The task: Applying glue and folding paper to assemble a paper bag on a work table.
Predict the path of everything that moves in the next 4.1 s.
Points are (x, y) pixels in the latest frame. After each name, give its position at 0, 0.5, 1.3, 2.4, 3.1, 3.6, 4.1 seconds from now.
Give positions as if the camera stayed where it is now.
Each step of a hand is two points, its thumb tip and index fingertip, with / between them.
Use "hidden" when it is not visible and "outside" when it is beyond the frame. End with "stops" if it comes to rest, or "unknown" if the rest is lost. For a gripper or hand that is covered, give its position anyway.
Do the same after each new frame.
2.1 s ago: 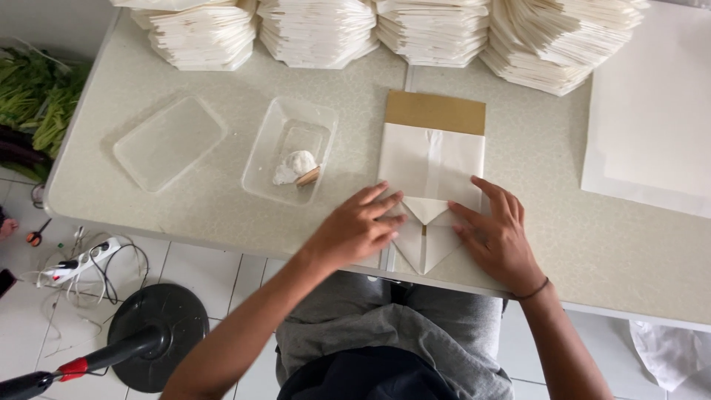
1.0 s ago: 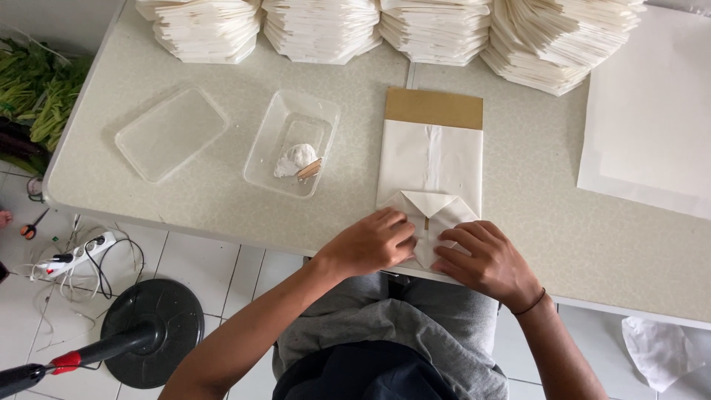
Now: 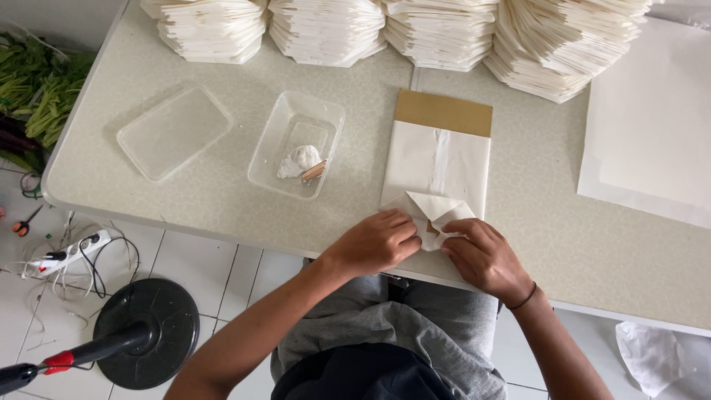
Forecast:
white paper bag with brown cardboard insert: (439, 169) (440, 167) (441, 169) (445, 167) (449, 166) stops
left hand: (412, 241)/(415, 241) (411, 235)/(414, 237) (409, 237)/(419, 240) (420, 226)/(421, 230) (419, 220)/(417, 219) (419, 214)/(419, 180) (420, 217)/(416, 167)
right hand: (444, 249)/(445, 246) (443, 247)/(445, 242) (446, 243)/(438, 246) (432, 230)/(438, 224) (431, 219)/(449, 203) (432, 213)/(455, 195) (432, 226)/(455, 201)

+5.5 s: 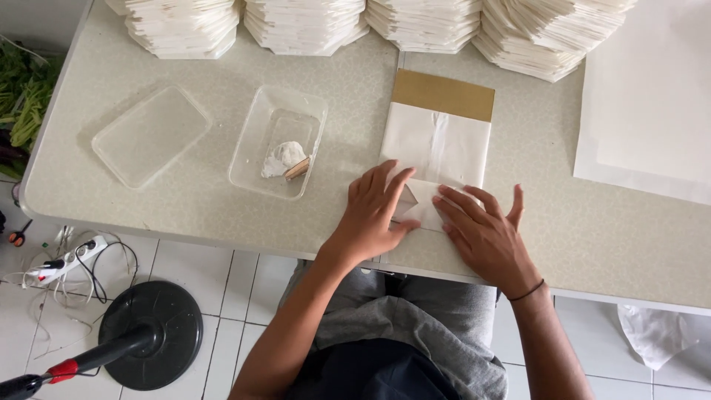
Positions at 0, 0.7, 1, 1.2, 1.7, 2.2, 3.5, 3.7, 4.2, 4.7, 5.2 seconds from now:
left hand: (417, 225)/(413, 169) (389, 211)/(391, 178) (396, 220)/(392, 175) (392, 219)/(394, 177) (389, 218)/(395, 177) (390, 217)/(396, 176) (419, 202)/(414, 194) (408, 211)/(410, 209) (407, 217)/(415, 211) (408, 218)/(418, 214) (410, 234)/(411, 217)
right hand: (444, 226)/(434, 203) (445, 228)/(433, 204) (444, 229)/(434, 205) (444, 231)/(434, 206) (440, 233)/(435, 206) (443, 230)/(434, 207) (430, 208)/(435, 199) (431, 218)/(431, 213) (435, 222)/(427, 221) (437, 221)/(430, 221) (415, 253)/(425, 221)

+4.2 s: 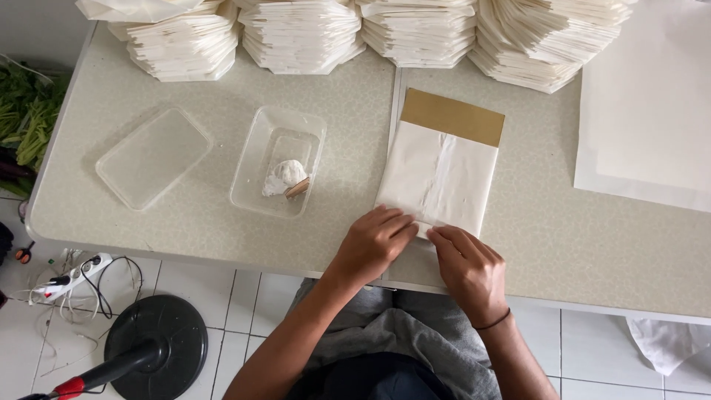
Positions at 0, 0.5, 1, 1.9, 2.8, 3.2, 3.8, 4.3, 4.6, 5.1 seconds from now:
left hand: (409, 233)/(417, 228) (410, 233)/(419, 230) (412, 251)/(413, 233) (403, 234)/(402, 194) (404, 250)/(393, 205) (401, 257)/(384, 210) (413, 265)/(395, 211) (401, 255)/(383, 206) (400, 259)/(384, 211) (399, 260)/(380, 213)
right hand: (437, 238)/(429, 237) (439, 238)/(431, 237) (418, 269)/(427, 238) (410, 262)/(441, 217) (415, 270)/(438, 222) (442, 267)/(463, 222) (416, 272)/(447, 225) (430, 273)/(450, 231) (433, 268)/(457, 226) (523, 306)/(531, 308)

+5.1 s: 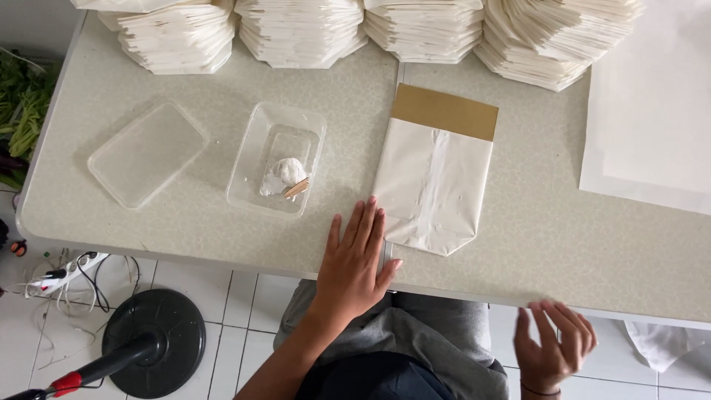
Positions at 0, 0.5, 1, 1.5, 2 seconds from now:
right hand: (526, 306)/(533, 307) (525, 304)/(539, 311) (493, 263)/(506, 251) (489, 267)/(502, 255) (502, 250)/(494, 239)

